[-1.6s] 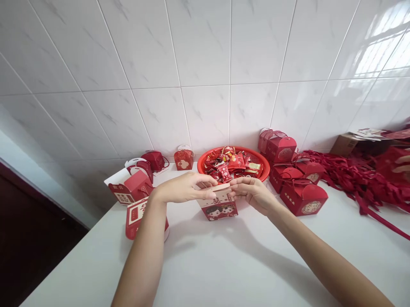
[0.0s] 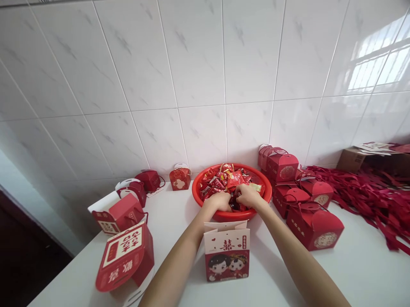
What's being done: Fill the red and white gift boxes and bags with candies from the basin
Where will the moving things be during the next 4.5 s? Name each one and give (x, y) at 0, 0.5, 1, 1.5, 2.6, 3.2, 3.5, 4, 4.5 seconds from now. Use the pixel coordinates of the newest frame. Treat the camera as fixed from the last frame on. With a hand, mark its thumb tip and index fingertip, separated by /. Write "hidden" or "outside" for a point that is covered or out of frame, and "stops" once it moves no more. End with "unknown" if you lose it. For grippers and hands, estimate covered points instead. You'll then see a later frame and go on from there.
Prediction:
bunch of red wrapped candies: hidden hidden hidden (235, 185) (236, 185) (240, 178) stops
left hand: (230, 215)/(230, 209) (233, 213)/(232, 204) (235, 187)/(230, 174) (229, 183)/(225, 165) (227, 175)/(225, 174) (230, 178)/(228, 177) (230, 179)/(229, 178) (232, 180)/(228, 187) (229, 178)/(226, 174)
right hand: (240, 201)/(235, 197) (238, 194)/(235, 193) (235, 180)/(237, 180) (228, 183)/(230, 183) (232, 189)/(229, 183) (236, 180)/(239, 178) (236, 180)/(238, 180) (238, 179)/(240, 179) (238, 183)/(241, 179)

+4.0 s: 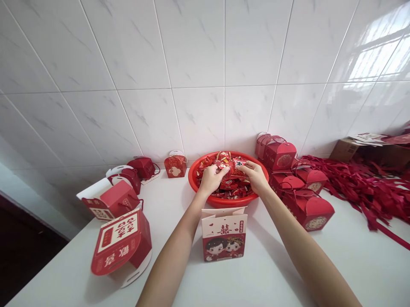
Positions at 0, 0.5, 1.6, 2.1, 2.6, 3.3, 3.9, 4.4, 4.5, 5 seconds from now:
bunch of red wrapped candies: (238, 166) (239, 167) (247, 165) stops
left hand: (229, 167)/(225, 174) (227, 164)/(224, 161) (226, 163)/(226, 163) (229, 166)/(229, 169) (225, 163)/(225, 164) (226, 184)/(234, 185) (229, 190)/(235, 177) (228, 196)/(237, 189) (228, 197)/(236, 182) (229, 195)/(236, 182)
right hand: (235, 166)/(238, 166) (236, 169)/(238, 166) (236, 163)/(238, 164) (234, 165)/(238, 164) (235, 165)/(237, 164) (245, 162)/(246, 163) (246, 165)/(246, 163) (242, 163)/(245, 161) stops

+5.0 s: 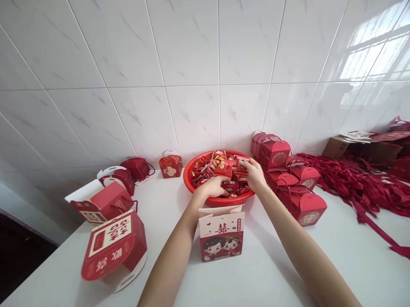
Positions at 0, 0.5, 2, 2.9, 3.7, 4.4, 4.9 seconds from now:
left hand: (226, 195)/(233, 181) (227, 196)/(234, 188) (227, 188)/(230, 189) (218, 170)/(223, 170) unknown

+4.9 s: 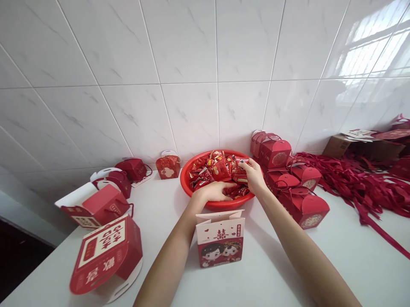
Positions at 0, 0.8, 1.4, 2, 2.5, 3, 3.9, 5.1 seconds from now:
left hand: (232, 201)/(240, 186) (230, 197)/(234, 177) (234, 200)/(242, 204) (229, 206)/(237, 202) (226, 205)/(231, 204) (228, 202)/(234, 203) (221, 170)/(226, 168) (216, 201)/(219, 201)
right hand: (239, 163)/(240, 161) (241, 162)/(243, 160) (242, 160)/(243, 159) (241, 161)/(245, 163) (241, 161)/(243, 161) (245, 156)/(245, 161) (243, 157)/(245, 161) (239, 159)/(240, 159)

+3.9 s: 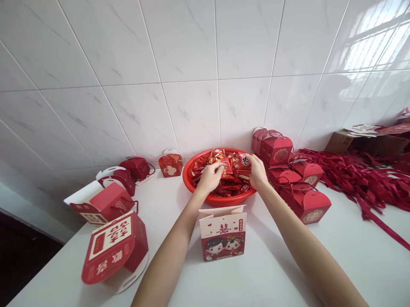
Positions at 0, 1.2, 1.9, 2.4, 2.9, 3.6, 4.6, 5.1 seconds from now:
bunch of red wrapped candies: (245, 165) (245, 164) (240, 165) (234, 167) (244, 167) (246, 165) (252, 163) (248, 164)
left hand: (223, 166)/(228, 165) (218, 197)/(222, 197) (226, 178)/(224, 171) (219, 173)/(221, 164) (220, 184)/(226, 184) (224, 202)/(227, 202) (230, 196)/(228, 197) (228, 172)/(231, 167)
right hand: (245, 154)/(247, 157) (241, 156)/(242, 156) (234, 159)/(236, 160) (228, 171)/(230, 163) (236, 159)/(243, 157) (240, 157)/(247, 156) (246, 156)/(256, 156) (243, 157)/(247, 156)

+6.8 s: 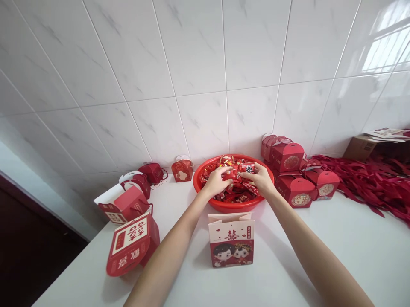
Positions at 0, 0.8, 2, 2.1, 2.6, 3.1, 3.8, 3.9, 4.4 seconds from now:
red candy packet with white label: hidden hidden (229, 190) (227, 186) (222, 179) (221, 179) (221, 173) (222, 176) (222, 176)
left hand: (230, 180)/(233, 169) (224, 207)/(227, 200) (239, 181)/(231, 186) (235, 175)/(231, 182) (230, 169)/(230, 173) (230, 169)/(230, 169) (228, 165)/(225, 174) (230, 168)/(225, 176) (232, 170)/(225, 178)
right hand: (239, 172)/(242, 167) (239, 173)/(242, 167) (246, 166)/(252, 163) (245, 167)/(251, 164) (240, 170)/(246, 165) (241, 170)/(245, 165) (240, 171)/(244, 166) (239, 171)/(243, 166) (236, 175)/(238, 168)

